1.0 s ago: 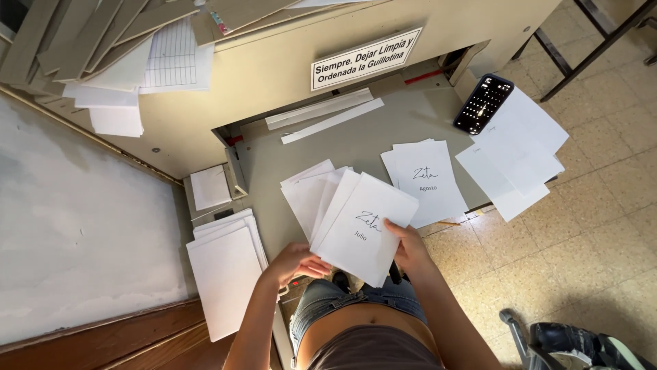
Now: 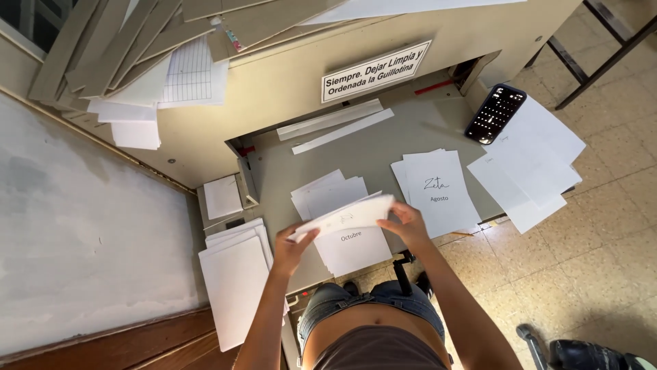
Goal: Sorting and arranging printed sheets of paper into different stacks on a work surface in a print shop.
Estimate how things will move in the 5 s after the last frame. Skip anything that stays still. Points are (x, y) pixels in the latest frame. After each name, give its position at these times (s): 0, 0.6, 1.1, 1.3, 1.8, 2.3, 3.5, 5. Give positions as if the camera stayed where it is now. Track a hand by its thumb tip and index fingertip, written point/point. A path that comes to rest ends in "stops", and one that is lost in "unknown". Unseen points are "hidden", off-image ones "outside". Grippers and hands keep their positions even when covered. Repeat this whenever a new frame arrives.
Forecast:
stack of white printed sheets (Zeta Julio): (344, 217) (344, 212) (288, 251) (257, 269) (240, 280) (241, 274) stops
left hand: (321, 235)/(316, 226) (331, 229)/(327, 217) (308, 295)/(305, 267) (264, 348)/(230, 344) (230, 323)/(225, 326) (365, 276)/(366, 266) (437, 223)/(413, 213) (462, 220)/(452, 211)
right hand: (374, 225)/(382, 203) (359, 211)/(368, 197) (301, 242)/(307, 204) (271, 260)/(274, 225) (366, 255)/(363, 243) (475, 215)/(472, 203) (477, 217)/(475, 198) (514, 153)/(494, 124)

